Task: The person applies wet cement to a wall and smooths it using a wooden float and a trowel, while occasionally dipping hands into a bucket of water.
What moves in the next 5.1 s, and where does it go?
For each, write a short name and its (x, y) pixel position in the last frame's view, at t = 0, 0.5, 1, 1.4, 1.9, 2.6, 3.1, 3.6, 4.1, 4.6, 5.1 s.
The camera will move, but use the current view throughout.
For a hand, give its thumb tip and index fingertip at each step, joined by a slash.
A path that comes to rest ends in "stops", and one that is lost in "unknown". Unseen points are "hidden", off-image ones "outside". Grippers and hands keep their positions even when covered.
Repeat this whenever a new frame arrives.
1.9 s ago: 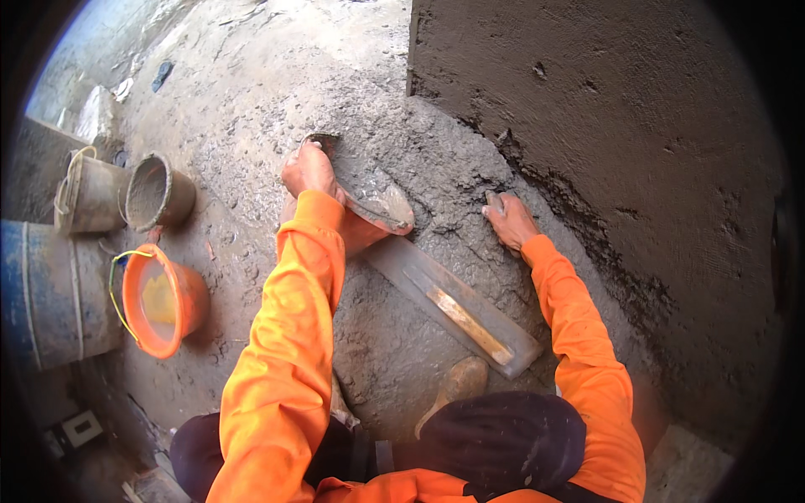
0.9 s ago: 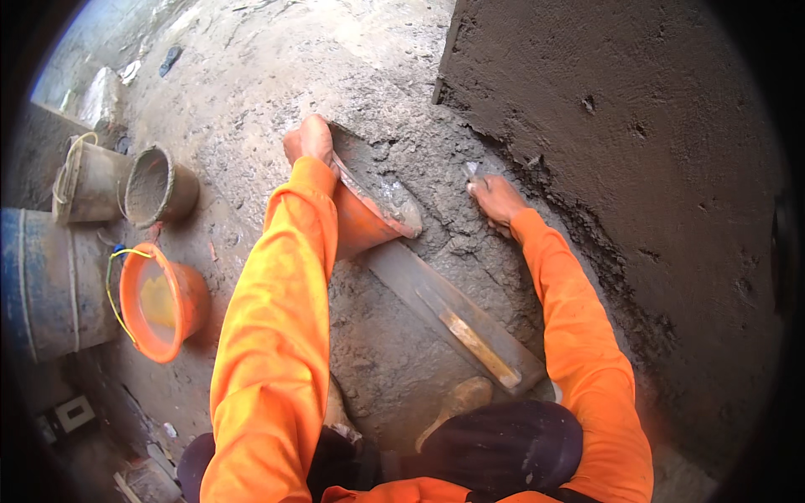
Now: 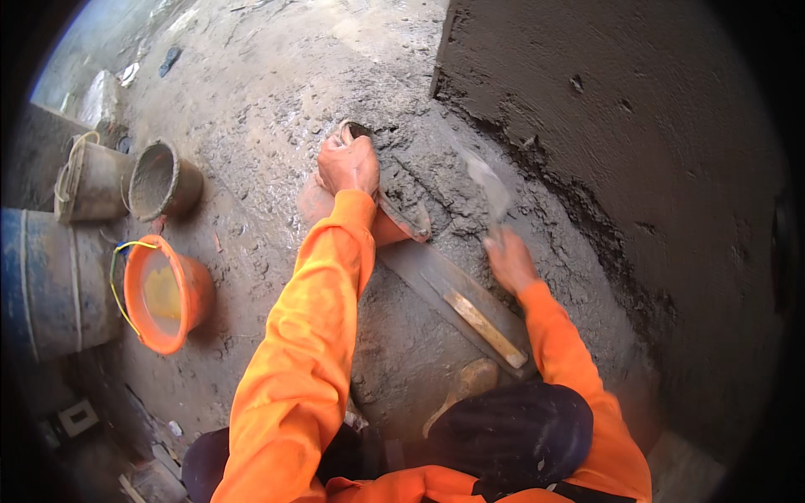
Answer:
cement-coated orange bucket: (375, 195) (357, 203) (280, 253) (280, 253) (280, 253) (280, 253) (280, 253) (288, 242) (295, 235) (304, 236) (294, 232)
metal trowel with wooden handle: (491, 191) (425, 175) (447, 223) (303, 254) (233, 250) (233, 250) (233, 250) (267, 239) (298, 201) (296, 265) (323, 254)
left hand: (354, 138)/(351, 148) (283, 185)/(283, 181) (212, 256)/(213, 257) (142, 292)/(147, 291) (158, 276)/(163, 272) (168, 275)/(174, 275) (226, 252)/(220, 241) (240, 244)/(252, 246) (252, 229)/(262, 241) (263, 227)/(271, 227) (252, 223)/(262, 221)
right hand: (490, 240)/(497, 230) (465, 251)/(465, 217) (485, 292)/(484, 255) (395, 286)/(370, 248) (263, 224)/(262, 226) (309, 223)/(302, 222) (285, 208)/(279, 202) (377, 256)/(363, 233) (398, 218)/(384, 197) (359, 265)/(366, 252) (377, 272)/(376, 258)

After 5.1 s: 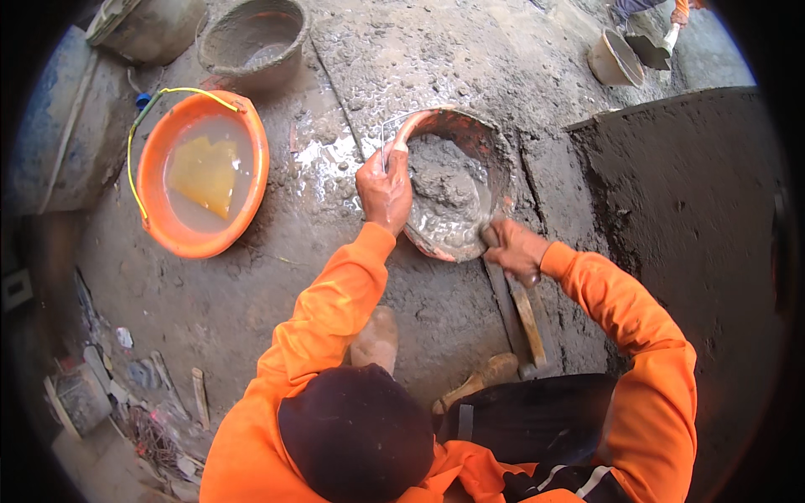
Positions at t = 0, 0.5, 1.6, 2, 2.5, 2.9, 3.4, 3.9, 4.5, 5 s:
cement-coated orange bucket: (452, 184) (447, 185) (454, 185) (461, 186) (464, 185) (455, 185) (461, 190) (459, 184) (452, 183) (425, 182)
metal trowel with wooden handle: (475, 220) (469, 149) (458, 221) (473, 172) (497, 159) (461, 212) (487, 185) (511, 148) (485, 213) (574, 208)
left hand: (406, 148)/(405, 150) (397, 151)/(396, 154) (404, 146)/(406, 146) (420, 150)/(419, 147) (423, 145)/(425, 147) (412, 146)/(414, 148) (422, 142)/(420, 149) (411, 137)/(409, 138) (394, 143)/(394, 147) (351, 153)/(356, 155)
right hand: (492, 253)/(489, 240) (512, 214)/(514, 200) (470, 257)/(470, 248) (504, 235)/(503, 219) (532, 228)/(530, 226) (470, 242)/(469, 237) (520, 236)/(524, 232) (524, 209)/(526, 190) (505, 247)/(511, 242) (603, 239)/(599, 238)

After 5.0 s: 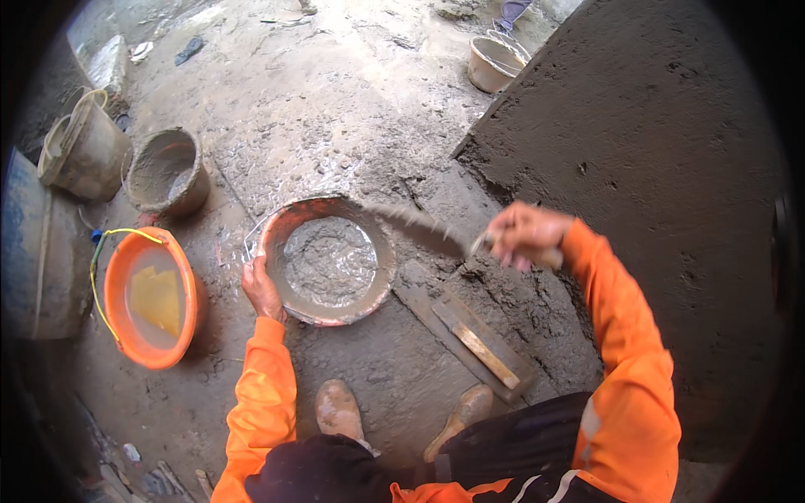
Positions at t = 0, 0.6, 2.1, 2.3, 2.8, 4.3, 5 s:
cement-coated orange bucket: (327, 260) (353, 255) (364, 315) (359, 323) (383, 317) (387, 333) (407, 327)
metal trowel with wooden handle: (430, 234) (380, 272) (408, 319) (455, 330) (477, 322) (617, 274) (578, 335)
left hand: (256, 256)/(263, 256) (310, 226)/(311, 242) (301, 333)/(289, 324) (307, 342)/(295, 333) (328, 330)/(318, 320) (334, 341)/(328, 327) (350, 321)/(349, 303)
right hand: (496, 244)/(493, 245) (400, 284)/(398, 272) (467, 345)/(468, 331) (514, 358)/(514, 343) (524, 348)/(524, 332) (628, 322)/(632, 316) (599, 382)/(600, 375)

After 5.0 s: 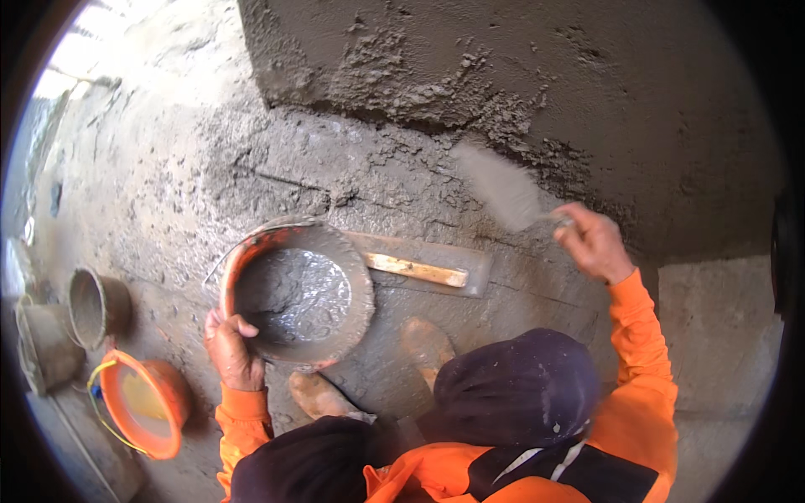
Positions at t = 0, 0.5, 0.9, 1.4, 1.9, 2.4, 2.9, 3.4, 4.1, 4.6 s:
cement-coated orange bucket: (298, 296) (438, 230) (485, 245) (453, 248) (520, 290) (502, 297) (510, 305) (505, 293) (538, 280) (524, 286)
metal trowel with wooden handle: (506, 191) (431, 273) (528, 264) (596, 170) (500, 285) (494, 281) (496, 285) (507, 274) (548, 228) (507, 275)
left hand: (243, 324)/(230, 310) (404, 194)/(413, 173) (430, 244)/(419, 234) (411, 285)/(398, 279) (485, 293)/(482, 291) (463, 315)/(453, 315) (480, 308)/(476, 308) (467, 309)/(455, 298) (504, 285)/(499, 289) (492, 288)/(487, 284)
right hand: (565, 235)/(564, 224) (461, 299)/(461, 283) (586, 292)/(586, 279) (633, 210)/(629, 206) (536, 291)/(534, 283) (542, 293)/(540, 283) (529, 289)/(529, 279) (552, 273)/(554, 266) (577, 253)/(581, 247) (553, 289)/(562, 284)

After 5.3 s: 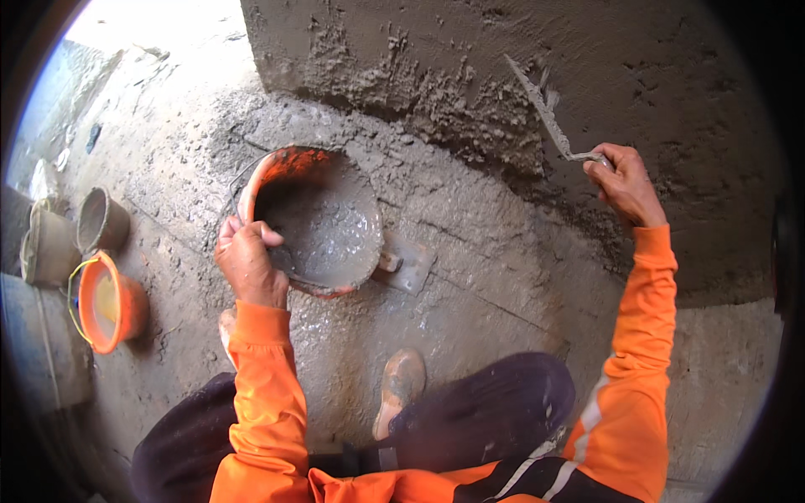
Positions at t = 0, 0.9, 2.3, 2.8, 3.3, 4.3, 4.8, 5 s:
cement-coated orange bucket: (312, 220) (442, 241) (446, 249) (454, 235) (508, 257) (456, 194) (377, 166) (418, 197)
metal trowel with wooden handle: (543, 113) (463, 254) (507, 289) (588, 221) (521, 254) (596, 333) (531, 228) (450, 218)
left hand: (262, 227)/(249, 225) (394, 234)/(385, 220) (395, 245)/(383, 229) (403, 222)/(400, 217) (480, 233)/(484, 229) (410, 161)/(436, 140) (327, 118)/(337, 119) (381, 162)/(386, 149)
right hand: (586, 165)/(592, 173) (517, 294)/(522, 288) (559, 323)/(558, 319) (608, 291)/(604, 281) (523, 297)/(525, 298) (553, 367)/(559, 345) (503, 255)/(516, 245) (438, 282)/(447, 270)

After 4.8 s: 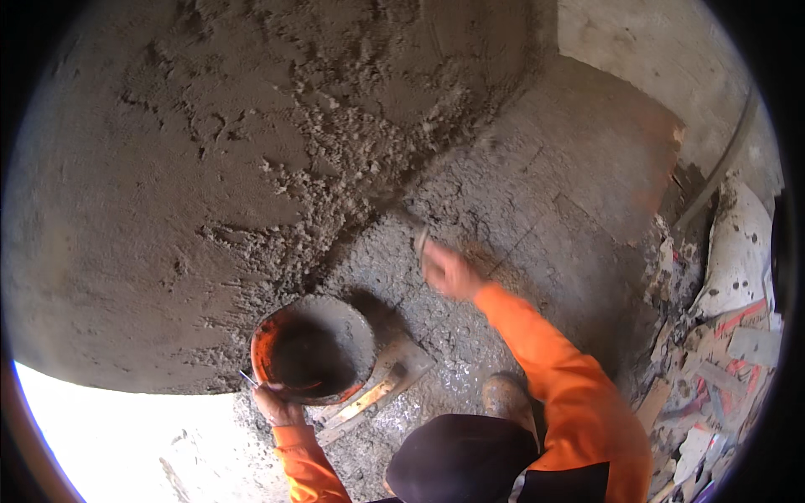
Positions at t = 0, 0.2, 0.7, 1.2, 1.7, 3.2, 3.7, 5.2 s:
cement-coated orange bucket: (313, 351) (342, 341) (385, 300) (297, 332) (319, 335) (284, 351) (360, 308) (303, 333)
metal trowel with wooden handle: (413, 226) (367, 322) (383, 329) (595, 179) (388, 297) (614, 197) (389, 285) (637, 172)
left hand: (261, 379)/(264, 372) (301, 363)/(290, 358) (333, 338)/(320, 328) (261, 371)/(257, 357) (277, 368)/(269, 355) (232, 384)/(239, 360) (313, 328)/(307, 310) (264, 371)/(256, 360)
right hand: (430, 268)/(426, 249) (420, 356)/(416, 339) (425, 345)/(406, 352) (558, 257)/(563, 213) (422, 340)/(400, 314) (555, 191)/(570, 188) (433, 334)/(434, 325) (543, 171)/(577, 156)

